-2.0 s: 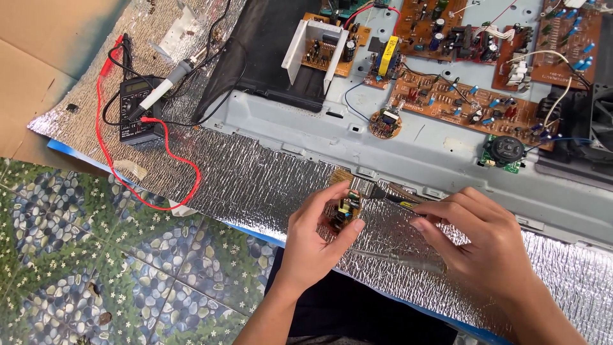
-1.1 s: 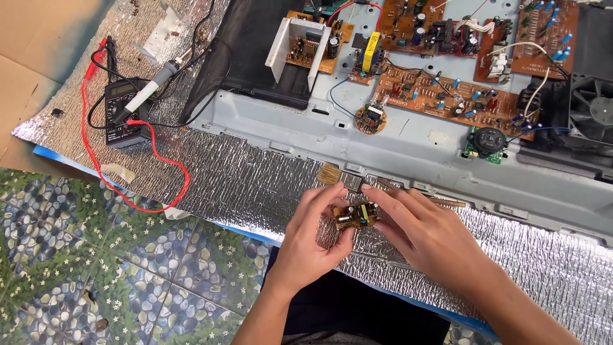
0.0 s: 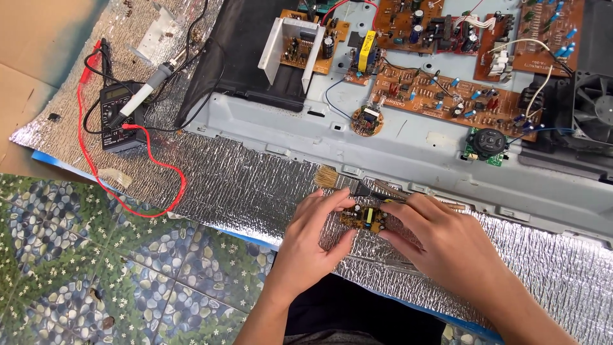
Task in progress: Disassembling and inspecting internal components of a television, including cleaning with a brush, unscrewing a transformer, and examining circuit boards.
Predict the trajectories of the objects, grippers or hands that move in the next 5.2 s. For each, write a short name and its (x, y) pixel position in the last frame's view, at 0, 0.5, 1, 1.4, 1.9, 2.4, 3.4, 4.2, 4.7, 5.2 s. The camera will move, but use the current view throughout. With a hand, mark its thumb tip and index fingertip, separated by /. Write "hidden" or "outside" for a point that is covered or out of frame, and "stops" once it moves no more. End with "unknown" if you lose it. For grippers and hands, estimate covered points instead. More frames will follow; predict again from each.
small yellow circuit board with transformer: (363, 218) (369, 221) (394, 184) (438, 132) (441, 120) (434, 109) (434, 119) stops
left hand: (352, 234)/(348, 191) (357, 239)/(358, 205) (375, 208)/(374, 178) (409, 141)/(421, 114) (423, 149)/(439, 110) (418, 134)/(430, 101) (419, 144)/(432, 105) (417, 136)/(413, 129) (436, 159)/(434, 157) (435, 150)/(434, 152)
right hand: (389, 235)/(389, 208) (393, 233)/(384, 212) (433, 230)/(440, 207) (442, 232)/(443, 217) (491, 169)/(521, 131) (481, 165)/(507, 126) (484, 192)/(487, 188) unknown

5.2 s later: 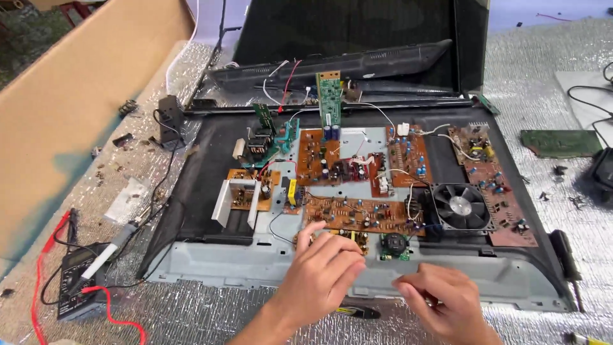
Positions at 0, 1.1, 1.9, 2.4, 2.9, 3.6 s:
left hand: (363, 263)/(364, 264) (348, 240)/(345, 245) (350, 224)/(353, 225) (359, 232)/(362, 232) (352, 232)/(359, 237) (344, 229)/(351, 235)
right hand: (402, 285)/(400, 286) (415, 271)/(415, 273) (453, 243)/(448, 248) (454, 247)/(448, 248) (424, 264)/(424, 266) (409, 276)/(407, 275)

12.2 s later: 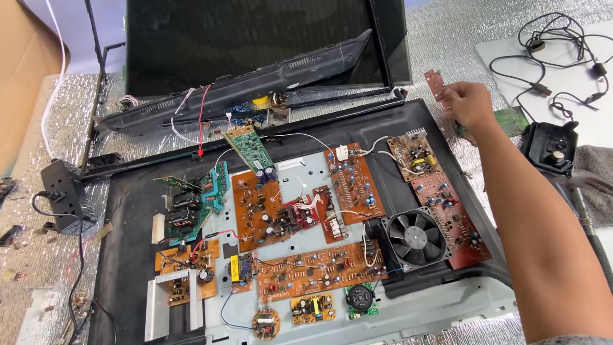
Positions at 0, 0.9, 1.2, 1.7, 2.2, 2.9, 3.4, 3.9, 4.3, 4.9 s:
narrow brown and green circuit board with LEDs: (438, 89) (430, 307) outside outside outside outside outside outside (336, 329) (333, 334)
right hand: (449, 92)/(443, 93) (477, 310)/(477, 295) outside outside outside/(373, 337) outside/(369, 337) outside outside outside/(364, 337) (369, 339)/(369, 327)

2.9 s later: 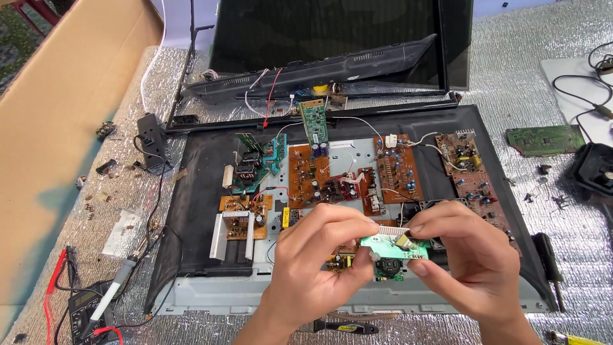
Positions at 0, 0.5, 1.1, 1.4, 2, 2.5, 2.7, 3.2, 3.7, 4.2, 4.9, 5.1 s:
narrow brown and green circuit board with LEDs: (394, 245) (398, 251) (386, 245) (390, 231) (392, 223) (397, 211) (398, 206) (397, 206) (414, 185) (397, 199) (384, 205) (383, 207)
left hand: (367, 252)/(372, 230) (376, 251)/(382, 234) (372, 255)/(384, 242) (372, 252)/(375, 197) (396, 238)/(381, 195) (397, 223)/(391, 184) (399, 222)/(392, 180) (398, 222)/(392, 179) (410, 222)/(386, 175) (380, 222)/(384, 211) (383, 227)/(386, 210) (384, 228)/(387, 211)
right hand: (411, 266)/(417, 236) (410, 270)/(420, 242) (401, 258)/(403, 246) (405, 249)/(413, 235) (416, 242)/(418, 231) (407, 231)/(410, 220) (406, 227)/(409, 215) (406, 227)/(409, 218) (435, 207)/(438, 197) (418, 221)/(419, 209) (395, 230)/(398, 226) (396, 231)/(400, 227)

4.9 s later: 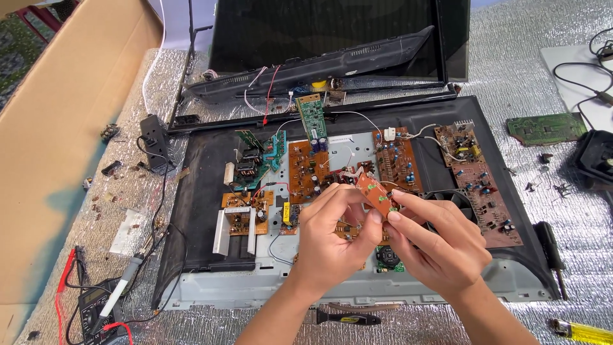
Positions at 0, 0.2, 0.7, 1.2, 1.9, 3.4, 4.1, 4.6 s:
narrow brown and green circuit board with LEDs: (377, 196) (377, 198) (382, 207) (389, 217) (391, 219) (385, 208) (391, 224) (395, 222)
left hand: (376, 217)/(378, 200) (376, 218)/(380, 201) (378, 215)/(377, 204) (388, 223)/(384, 214) (390, 228)/(387, 215) (383, 213)/(381, 195) (405, 244)/(403, 222) (406, 243)/(401, 230)
right hand: (391, 221)/(393, 217) (391, 223)/(394, 218) (396, 227)/(411, 216) (406, 220)/(425, 207) (409, 216)/(408, 201) (414, 223)/(415, 211) (419, 234)/(430, 235) (422, 234)/(434, 234)

